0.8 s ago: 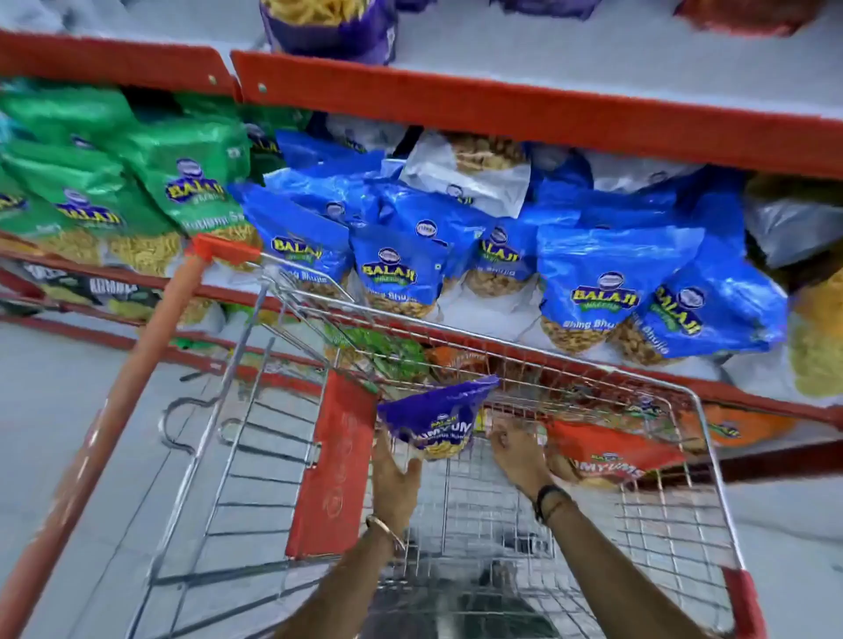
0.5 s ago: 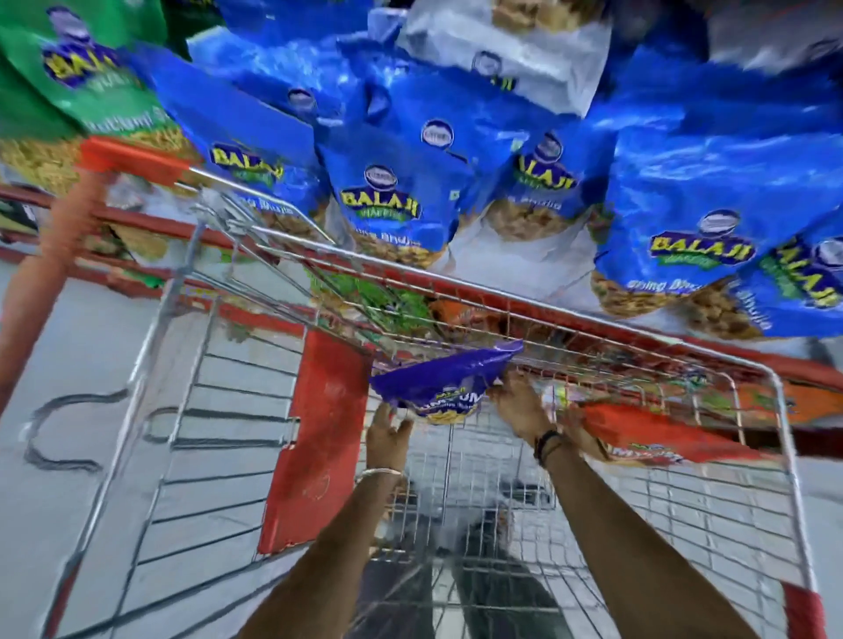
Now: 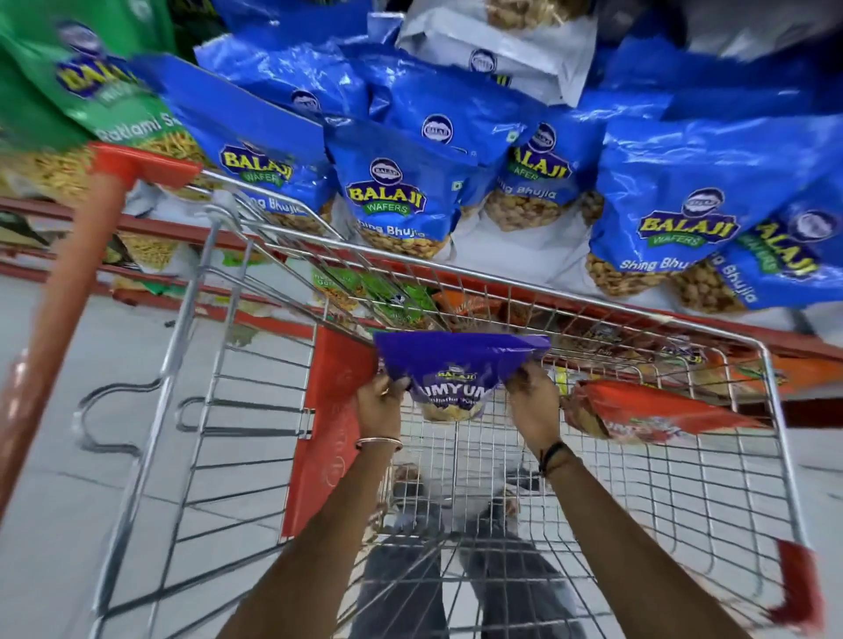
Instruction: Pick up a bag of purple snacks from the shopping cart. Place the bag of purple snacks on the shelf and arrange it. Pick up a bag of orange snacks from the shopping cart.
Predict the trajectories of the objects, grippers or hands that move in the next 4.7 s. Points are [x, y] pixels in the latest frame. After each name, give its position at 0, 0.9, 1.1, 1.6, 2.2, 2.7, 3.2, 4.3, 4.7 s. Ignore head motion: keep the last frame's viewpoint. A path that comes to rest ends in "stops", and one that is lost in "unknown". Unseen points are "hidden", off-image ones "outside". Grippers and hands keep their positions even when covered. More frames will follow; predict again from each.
purple Numyums snack bag: [456, 374] hidden hidden outside outside outside outside stops
orange Numyums snack bag: [645, 412] [645, 412] [645, 412] [645, 412] [645, 412] [645, 412] [645, 412] [621, 411] [710, 370]

